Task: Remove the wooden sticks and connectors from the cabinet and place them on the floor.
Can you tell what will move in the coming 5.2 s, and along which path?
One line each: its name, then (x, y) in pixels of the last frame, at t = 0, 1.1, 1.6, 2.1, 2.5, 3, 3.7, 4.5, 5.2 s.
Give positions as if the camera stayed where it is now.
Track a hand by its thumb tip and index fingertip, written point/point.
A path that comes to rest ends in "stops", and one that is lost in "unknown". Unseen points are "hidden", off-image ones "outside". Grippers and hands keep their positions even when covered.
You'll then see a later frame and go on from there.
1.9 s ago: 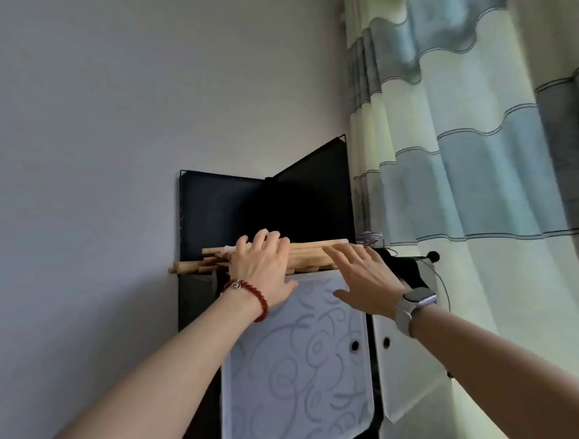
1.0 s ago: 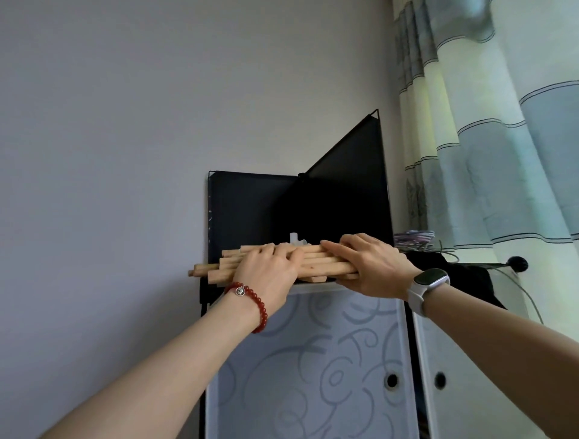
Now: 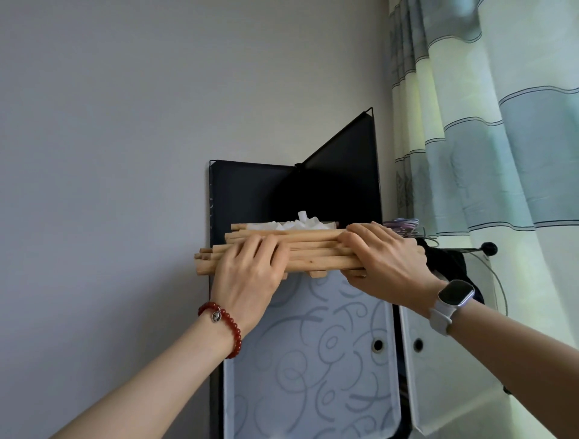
stack of slatted wooden panels: (309, 256) (310, 259) (380, 298) hidden hidden hidden hidden hidden hidden
bundle of short wooden sticks: (303, 235) (306, 231) (385, 239) hidden hidden hidden hidden hidden hidden
handful of white plastic connectors: (285, 225) (279, 220) (303, 212) outside hidden hidden hidden hidden hidden
handful of white plastic connectors: (312, 222) (321, 215) (395, 195) hidden hidden hidden hidden hidden hidden
left hand: (265, 270)/(274, 254) (243, 260)/(264, 254) (181, 327)/(268, 291) unknown
right hand: (351, 267)/(347, 241) (360, 268)/(354, 249) (520, 339)/(504, 292) unknown

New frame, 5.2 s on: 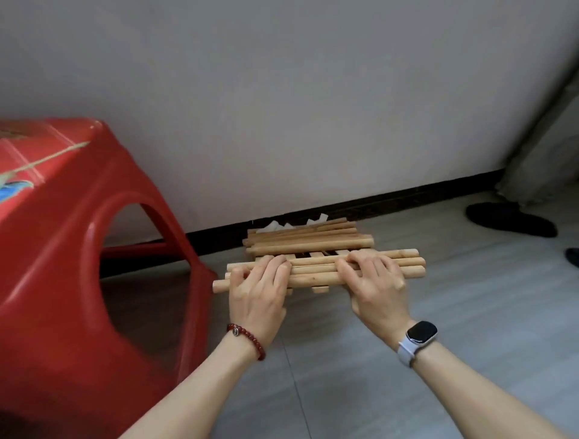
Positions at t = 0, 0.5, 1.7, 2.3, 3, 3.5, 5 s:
stack of slatted wooden panels: (315, 257) (311, 290) (320, 229) (320, 229) hidden hidden hidden
bundle of short wooden sticks: (306, 239) (301, 264) (310, 309) (310, 309) hidden hidden hidden
handful of white plastic connectors: (276, 227) (286, 244) (282, 249) hidden hidden hidden hidden
handful of white plastic connectors: (317, 221) (314, 238) (322, 243) (322, 243) hidden hidden hidden
left hand: (275, 296)/(287, 269) (285, 337)/(293, 315) (295, 390)/(287, 369) unknown
right hand: (352, 275)/(340, 262) (351, 323)/(339, 305) (360, 407)/(348, 391) unknown

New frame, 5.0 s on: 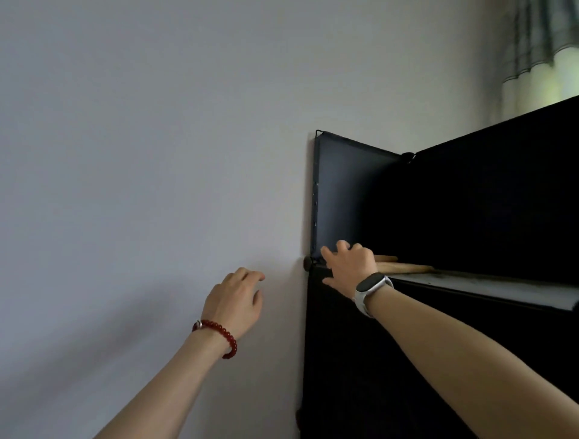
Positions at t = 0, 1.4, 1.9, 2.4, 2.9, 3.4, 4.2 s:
bundle of long wooden sticks: (394, 266) (346, 245) (372, 270) (388, 280) (376, 277) hidden hidden
single wooden stick: hidden hidden hidden (414, 261) (403, 265) outside hidden
left hand: (259, 281)/(265, 267) (315, 250)/(321, 256) (351, 278)/(356, 290) (379, 288)/(397, 297) (363, 273)/(382, 279) outside unknown
right hand: (321, 276)/(327, 245) (382, 273)/(377, 255) (400, 285)/(394, 263) (414, 333)/(403, 311) (407, 371)/(401, 339) outside unknown

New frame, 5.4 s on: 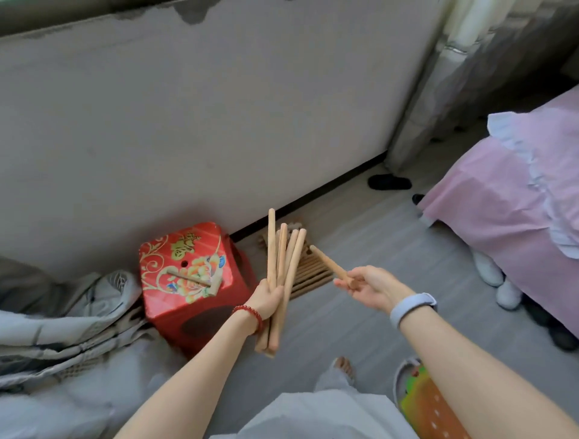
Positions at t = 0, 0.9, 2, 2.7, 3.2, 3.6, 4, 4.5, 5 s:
bundle of long wooden sticks: (280, 281) (331, 216) (330, 239) (329, 233) stops
single wooden stick: (333, 266) (354, 205) (338, 237) (336, 228) stops
small wooden mallet: (199, 281) (199, 281) (199, 281) (199, 281) (199, 281) (206, 277) (235, 245) (342, 216) (365, 236)
left hand: (281, 286)/(277, 286) (338, 206)/(332, 209) (334, 243)/(322, 241) (325, 240)/(320, 239) (251, 273)/(240, 271) (219, 300)/(200, 285) (221, 282)/(210, 278) (314, 243)/(307, 241) (339, 259)/(334, 256)
right hand: (347, 280)/(347, 275) (363, 209)/(361, 207) (348, 245)/(341, 241) (341, 238)/(337, 239) (272, 248)/(263, 250) (224, 279)/(211, 280) (241, 259)/(235, 254) (341, 221)/(340, 218) (367, 244)/(366, 241)

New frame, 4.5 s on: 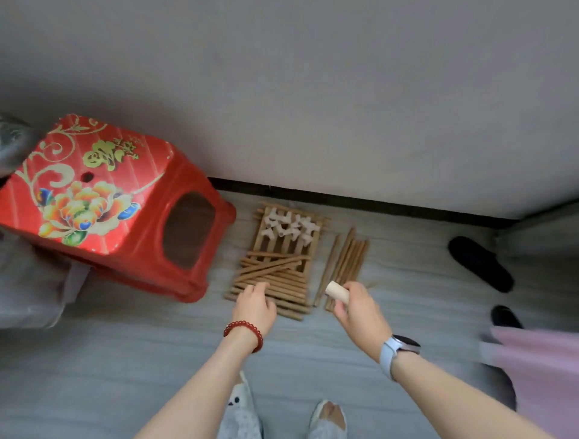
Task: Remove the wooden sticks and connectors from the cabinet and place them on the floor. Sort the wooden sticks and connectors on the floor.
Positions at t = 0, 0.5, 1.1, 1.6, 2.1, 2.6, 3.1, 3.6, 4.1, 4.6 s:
stack of slatted wooden panels: (280, 257) (280, 257) (280, 257) (283, 262) (281, 293) (281, 312) stops
bundle of short wooden sticks: (274, 273) (274, 273) (274, 273) (276, 280) (273, 310) (277, 338) (277, 334) (275, 348) (279, 346) (261, 337)
small wooden mallet: (348, 291) (379, 318) (379, 304) stops
handful of white plastic connectors: (280, 224) (280, 224) (280, 224) (279, 229) (273, 260) (270, 279) stops
handful of white plastic connectors: (305, 229) (305, 229) (305, 229) (306, 234) (300, 261) (299, 277) stops
left hand: (267, 297)/(266, 282) (315, 320)/(315, 310) (303, 309)/(304, 287) (277, 313)/(274, 287) (279, 342)/(274, 319) (276, 358)/(278, 321) (269, 345)/(269, 310) (262, 357)/(273, 323) (265, 351)/(268, 333) (250, 344)/(252, 328)
right hand: (337, 300)/(343, 292) (372, 332)/(374, 327) (349, 306)/(351, 298) (296, 306)/(290, 288) (306, 337)/(290, 322) (295, 345)/(291, 334) (284, 326)/(283, 314) (284, 362)/(281, 331) (292, 350)/(288, 333) (297, 324)/(300, 314)

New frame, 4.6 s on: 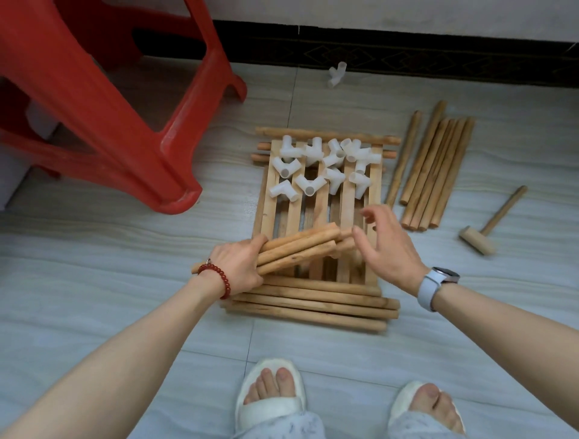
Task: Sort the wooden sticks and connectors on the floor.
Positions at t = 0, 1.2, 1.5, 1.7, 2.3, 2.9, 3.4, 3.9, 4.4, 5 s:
bundle of short wooden sticks: (280, 253) (172, 303) (185, 303) (185, 300) (174, 261) stops
handful of white plastic connectors: (298, 166) (298, 166) (298, 166) (298, 166) (298, 166) (298, 154) (308, 168) (310, 182) (320, 171) (485, 295)
handful of white plastic connectors: (350, 163) (350, 163) (350, 163) (350, 163) (350, 163) (337, 156) (340, 165) (349, 186) (360, 204) (530, 338)
left hand: (261, 271)/(266, 243) (225, 263)/(229, 268) (172, 287)/(165, 273) (179, 295)/(157, 274) (305, 217)/(290, 161) (314, 184)/(319, 143) (311, 188)/(311, 172) (311, 203)/(312, 189) (331, 186)/(325, 171) (473, 314)/(477, 305)
right hand: (353, 225)/(357, 210) (238, 292)/(230, 265) (294, 266)/(282, 250) (319, 260)/(307, 242) (336, 188)/(337, 155) (323, 181)/(325, 149) (326, 183)/(322, 162) (330, 202)/(335, 194) (354, 208)/(349, 196) (526, 325)/(524, 303)

